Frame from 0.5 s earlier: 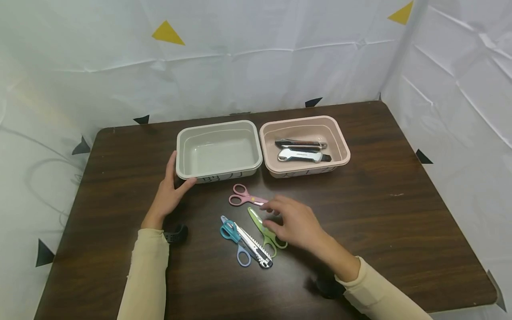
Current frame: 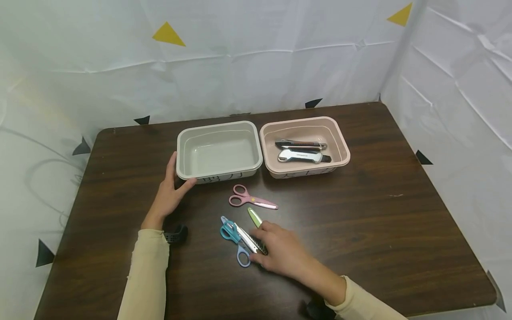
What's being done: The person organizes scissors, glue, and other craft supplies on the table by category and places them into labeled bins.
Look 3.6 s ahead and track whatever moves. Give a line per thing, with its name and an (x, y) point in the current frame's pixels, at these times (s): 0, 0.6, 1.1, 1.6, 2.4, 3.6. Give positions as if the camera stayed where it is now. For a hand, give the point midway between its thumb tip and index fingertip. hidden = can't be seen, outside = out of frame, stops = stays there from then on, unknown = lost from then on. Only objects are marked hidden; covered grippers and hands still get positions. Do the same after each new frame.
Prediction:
silver utility knife: (253, 245) (253, 246) (254, 246) (254, 238) (276, 205) (302, 158)
teal-handled scissors: (234, 236) (234, 236) (236, 239) (234, 246) stops
right hand: (250, 242) (251, 243) (255, 241) (257, 237) (278, 204) (306, 156)

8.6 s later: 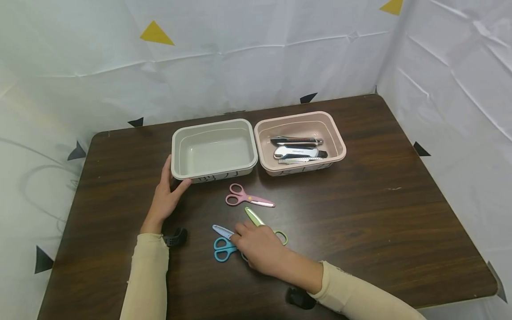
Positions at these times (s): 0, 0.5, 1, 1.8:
teal-handled scissors: (234, 247) (231, 234) (228, 182) (221, 148)
light blue scissors: (230, 236) (240, 242) stops
right hand: (243, 240) (245, 227) (238, 179) (232, 151)

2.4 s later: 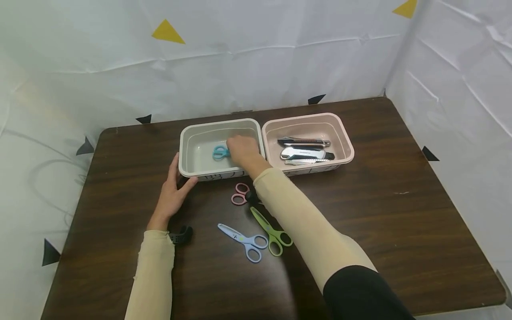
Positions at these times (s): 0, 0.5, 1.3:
right hand: (237, 152) (237, 151) (223, 144)

